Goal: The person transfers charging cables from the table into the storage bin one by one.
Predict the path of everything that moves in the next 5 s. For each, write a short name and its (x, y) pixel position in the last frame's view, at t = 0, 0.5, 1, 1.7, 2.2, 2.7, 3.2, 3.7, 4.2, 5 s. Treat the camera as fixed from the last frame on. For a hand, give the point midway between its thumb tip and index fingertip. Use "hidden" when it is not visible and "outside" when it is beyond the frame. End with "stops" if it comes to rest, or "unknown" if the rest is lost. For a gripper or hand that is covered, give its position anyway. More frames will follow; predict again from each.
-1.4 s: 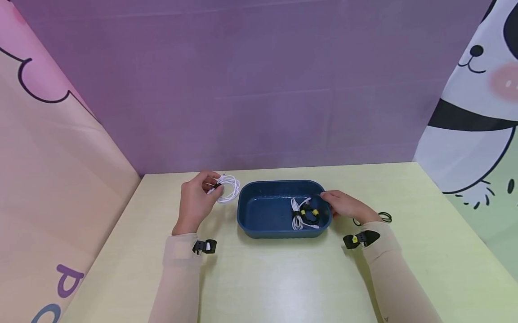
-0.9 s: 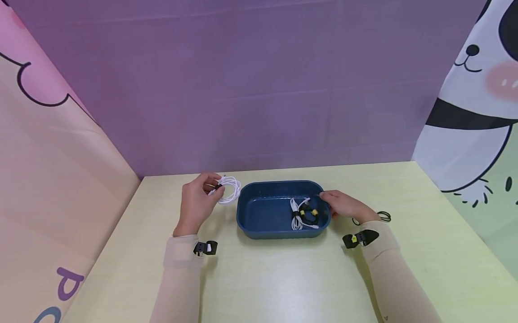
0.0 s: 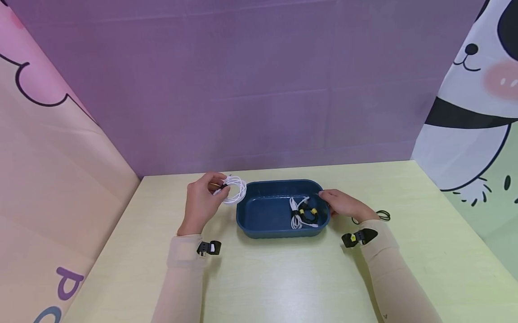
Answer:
white coiled cable with black strap: (234, 189) (237, 190) (240, 191) (246, 194) (250, 195) (253, 196) (256, 198) (257, 200) (259, 202) (262, 206)
left hand: (222, 182) (225, 183) (228, 183) (235, 185) (238, 186) (242, 188) (244, 189) (246, 191) (248, 193) (253, 197)

